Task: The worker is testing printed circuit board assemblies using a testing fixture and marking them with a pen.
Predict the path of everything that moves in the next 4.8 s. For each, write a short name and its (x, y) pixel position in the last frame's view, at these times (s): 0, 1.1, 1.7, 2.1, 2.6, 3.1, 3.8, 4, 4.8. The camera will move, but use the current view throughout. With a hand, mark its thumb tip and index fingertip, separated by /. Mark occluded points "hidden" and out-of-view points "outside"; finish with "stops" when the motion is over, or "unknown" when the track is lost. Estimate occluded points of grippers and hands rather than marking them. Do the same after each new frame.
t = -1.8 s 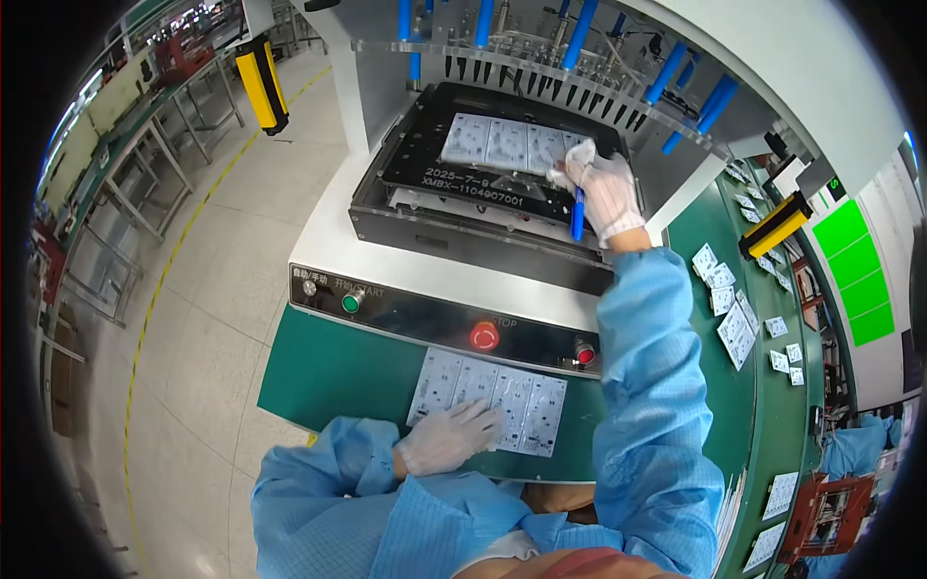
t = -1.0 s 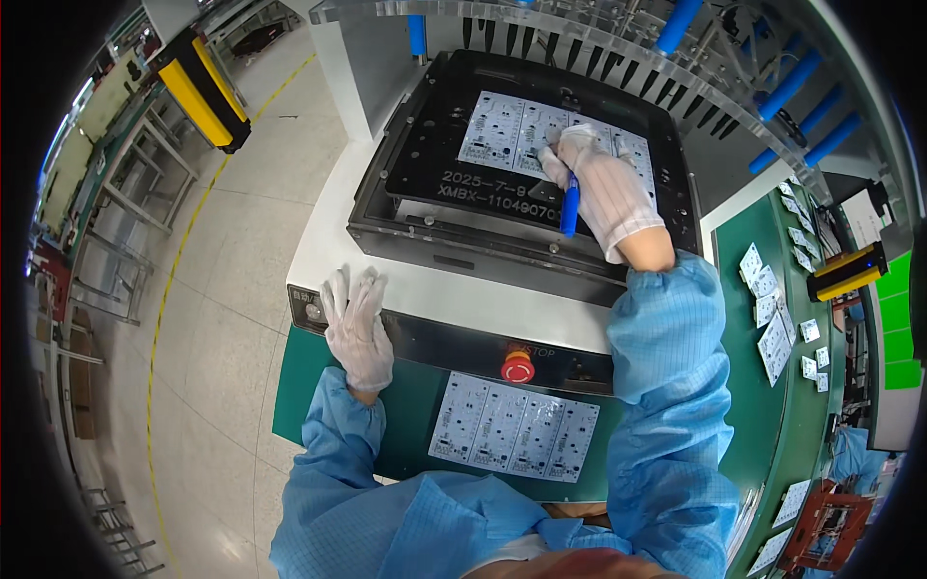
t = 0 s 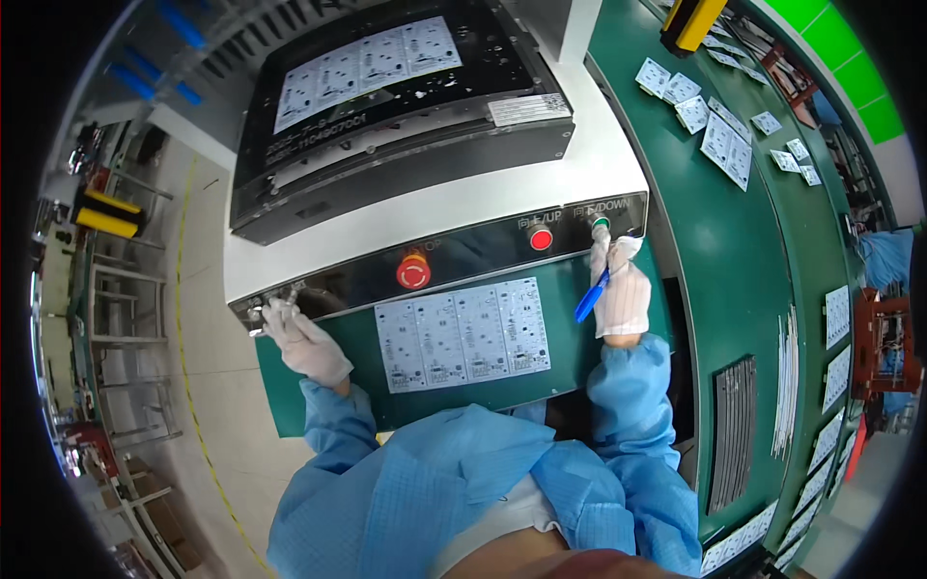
blue pen: (592, 295) (777, 486) (761, 491) (789, 497) (791, 516) (793, 524) (762, 514) (777, 519) (796, 520)
four-board circuit panel: (462, 334) (775, 387) (807, 423) (808, 424) (806, 418) (786, 414) (738, 435) (753, 439) (798, 383)
left hand: (295, 311)/(284, 299) (769, 323)/(791, 327) (851, 355)/(842, 382) (852, 354)/(843, 378) (852, 353)/(840, 373) (845, 352)/(826, 376) (816, 398)/(802, 402) (822, 380)/(796, 404) (810, 332)/(804, 348)
right hand: (596, 246)/(604, 248) (800, 455)/(805, 418) (792, 471)/(789, 463) (799, 486)/(805, 478) (811, 496)/(805, 494) (818, 498)/(816, 486) (771, 488)/(774, 473) (785, 489)/(789, 475) (820, 488)/(821, 474)

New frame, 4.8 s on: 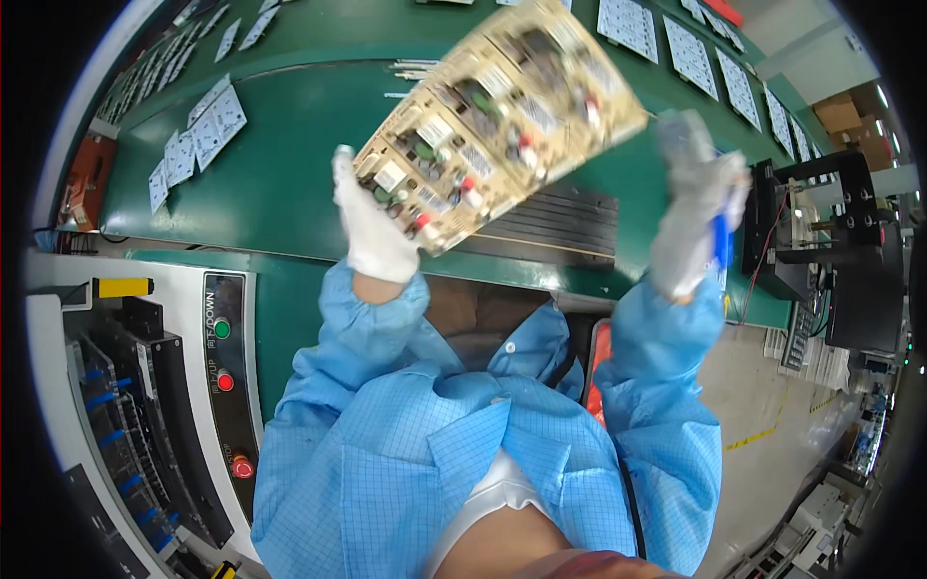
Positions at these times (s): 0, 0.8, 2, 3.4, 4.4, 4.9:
blue pen: (720, 239) (603, 264) outside outside (829, 168) (747, 437)
four-board circuit panel: (492, 127) (529, 221) hidden hidden hidden hidden
four-board circuit panel: outside outside outside (392, 7) (795, 4) (814, 381)
thin circuit board edge strips: hidden hidden (360, 170) (360, 170) (360, 170) (670, 254)
left hand: (351, 153)/(402, 139) (498, 213)/(474, 191) (311, 27)/(318, 6) (298, 10)/outside (471, 272)/(505, 207) (632, 242)/(622, 235)
right hand: (697, 160)/(674, 142) (565, 213)/(590, 210) outside (425, 5)/outside (793, 77)/(748, 32) (775, 437)/(806, 363)

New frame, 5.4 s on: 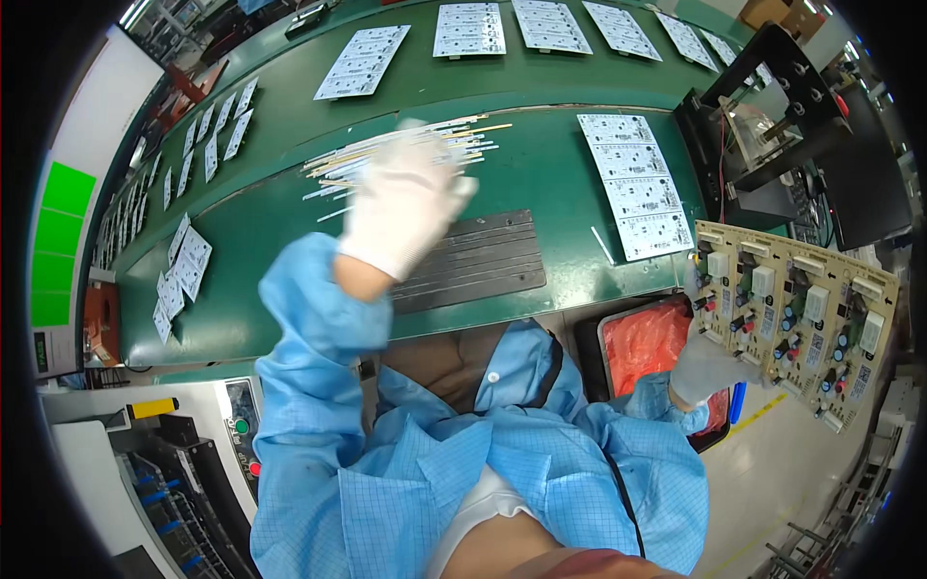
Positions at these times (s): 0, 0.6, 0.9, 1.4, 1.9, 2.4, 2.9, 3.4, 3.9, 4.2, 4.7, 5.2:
blue pen: (737, 401) (694, 400) (612, 416) (419, 516) (255, 527) (212, 548) (238, 556) (233, 556) (315, 495) (402, 568) (360, 430) (652, 316)
four-board circuit panel: hidden (218, 548) (218, 548) (214, 543) (343, 559) (380, 540) (380, 540) (380, 540) (380, 540) (363, 534) (291, 401) (421, 199)
four-board circuit panel: (789, 318) (713, 324) (537, 355) (326, 451) (220, 497) (228, 530) (229, 525) (223, 532) (223, 532) (223, 532) hidden hidden
thin circuit board edge strips: (435, 145) (352, 298) hidden hidden hidden hidden hidden hidden hidden hidden hidden hidden
left hand: (472, 199)/(466, 178) (387, 359)/(398, 305) (267, 534)/(226, 514) (231, 566)/(214, 558) outside outside outside outside outside outside (294, 519)/(281, 488) (264, 276)/(308, 225)
right hand: (767, 382)/(769, 304) (728, 362)/(686, 249) (601, 413)/(509, 305) (350, 501)/(315, 453) (239, 527)/(216, 525) (214, 564)/(200, 544) (238, 571)/(232, 560) (218, 563)/(216, 556) (286, 491)/(290, 483) (373, 563)/(357, 565) (304, 427)/(278, 405) (679, 278)/(637, 246)

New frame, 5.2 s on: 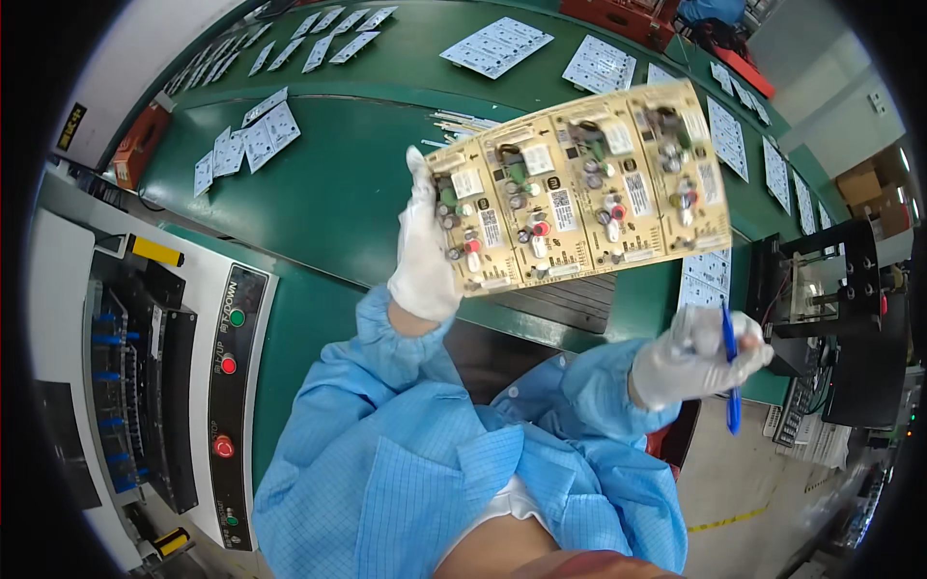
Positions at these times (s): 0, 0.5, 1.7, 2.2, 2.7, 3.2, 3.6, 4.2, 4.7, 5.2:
blue pen: (730, 366) (601, 330) (727, 278) (672, 324) (680, 275) (621, 286) (580, 282) (589, 200) (603, 194) (413, 4)
four-board circuit panel: (577, 188) (575, 216) (545, 211) (552, 287) (554, 251) (554, 152) (492, 216) hidden hidden hidden
small circuit board: hidden hidden hidden hidden hidden hidden hidden (452, 215) (380, 104) (344, 50)
small circuit board: hidden hidden hidden hidden hidden hidden hidden (503, 207) (378, 34) (387, 50)
small circuit board: hidden hidden hidden hidden hidden hidden hidden (552, 234) (526, 177) (406, 22)
small circuit board: hidden hidden hidden hidden hidden hidden hidden (591, 267) (569, 216) (421, 26)
left hand: (416, 164)/(486, 147) (448, 165)/(485, 159) (429, 160)/(479, 155) (437, 224)/(480, 246) (445, 175)/(472, 222) (458, 204)/(466, 184) (459, 155)/(460, 121) (494, 179)/(513, 175) (373, 44)/(374, 40) (371, 59)/(364, 53)
right hand: (755, 348)/(746, 312) (630, 299)/(605, 276) (729, 239)/(713, 230) (651, 291)/(647, 266) (650, 215)/(635, 222) (629, 205)/(624, 187) (581, 244)/(589, 235) (576, 212)/(586, 195) (562, 161)/(587, 143) outside

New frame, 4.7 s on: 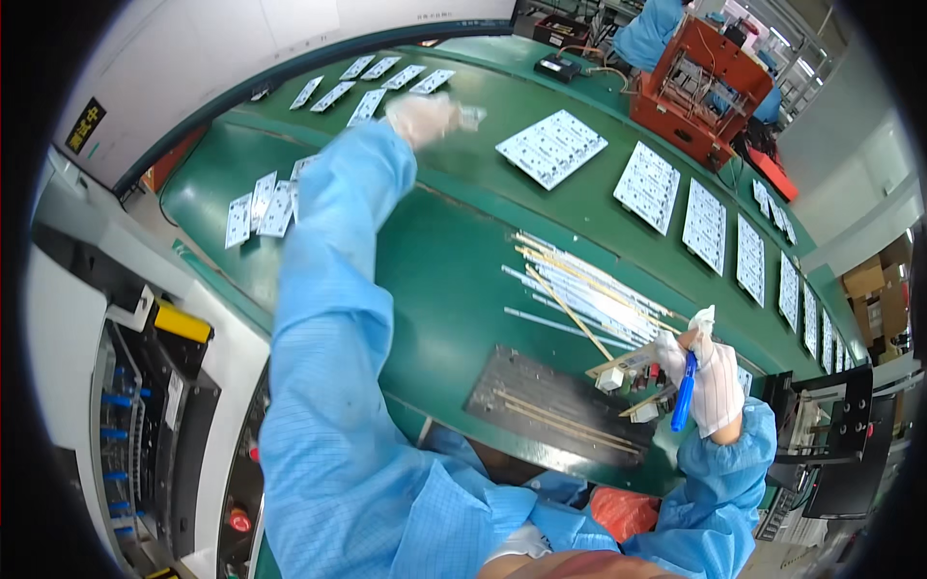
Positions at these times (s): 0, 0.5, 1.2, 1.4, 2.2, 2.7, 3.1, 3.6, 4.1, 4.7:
blue pen: (684, 389) (504, 87) (496, 65) (556, 91) (594, 180) (623, 188) (779, 218) (753, 550) outside (625, 522)
four-board circuit panel: (552, 148) (552, 148) (552, 148) (552, 148) (539, 157) (564, 156) (724, 109) (823, 462) (785, 529) (577, 444)
thin circuit board edge strips: (568, 426) (568, 426) (568, 426) (568, 426) (568, 426) (568, 426) (568, 426) (650, 446) (641, 361) hidden
small circuit board: (462, 210) (419, 120) (426, 115) (424, 117) (435, 112) (424, 121) hidden hidden hidden hidden
small circuit board: (463, 116) (466, 132) (471, 135) (467, 141) (471, 143) (468, 137) (465, 136) (465, 136) (465, 136) hidden
small circuit board: (626, 366) (497, 112) (460, 84) (460, 84) (460, 84) (460, 84) (460, 84) (460, 84) hidden hidden
small circuit board: (650, 402) (514, 123) (490, 98) (490, 96) (490, 96) (490, 96) (490, 96) (490, 96) hidden hidden
left hand: (458, 127)/(457, 121) (448, 139)/(440, 129) (441, 146)/(457, 127) (442, 157)/(473, 135) (449, 132)/(452, 117) (463, 164)/(469, 139) (449, 104)/(450, 83) (640, 466)/(644, 426) (643, 386)/(644, 369) (224, 550)/(205, 541)
right hand: (656, 349)/(680, 335) (513, 86)/(522, 86) (486, 67)/(505, 77) (537, 86)/(530, 72) (573, 175)/(571, 154) (608, 166)/(601, 173) (747, 190)/(739, 171) (785, 532)/(794, 489) (730, 537)/(759, 523) (573, 512)/(587, 463)

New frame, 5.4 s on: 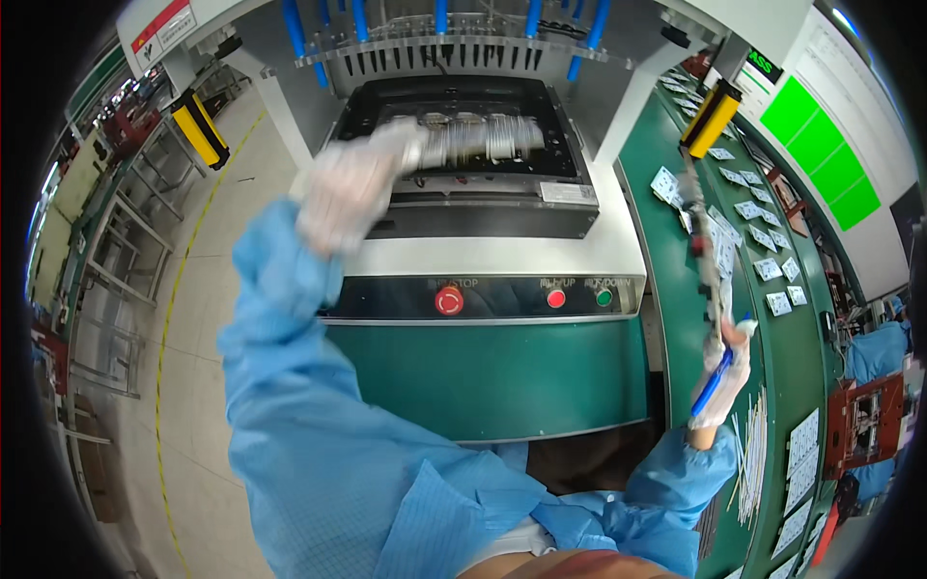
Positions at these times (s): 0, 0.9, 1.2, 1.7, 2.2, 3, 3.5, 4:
blue pen: (713, 381) (478, 114) (454, 142) (624, 283) (512, 371) (719, 411) (754, 577) (757, 538)
four-board circuit panel: (471, 140) (444, 362) (444, 362) (444, 362) (444, 362) (698, 335) (797, 459) (792, 470)
four-board circuit panel: (705, 261) (441, 129) (442, 127) (457, 117) (457, 117) hidden hidden hidden
left hand: (397, 156)/(418, 131) (332, 281)/(329, 260) (330, 271)/(328, 254) (328, 294)/(329, 273) (314, 279)/(292, 264) (570, 365)/(576, 332) (814, 386)/(818, 406) (817, 400)/(811, 422)
right hand: (711, 338)/(717, 319) (474, 80)/(501, 83) (428, 129)/(449, 132) (604, 243)/(609, 232) (506, 333)/(511, 318) (723, 373)/(715, 352) (769, 541)/(775, 551) (770, 497)/(779, 499)

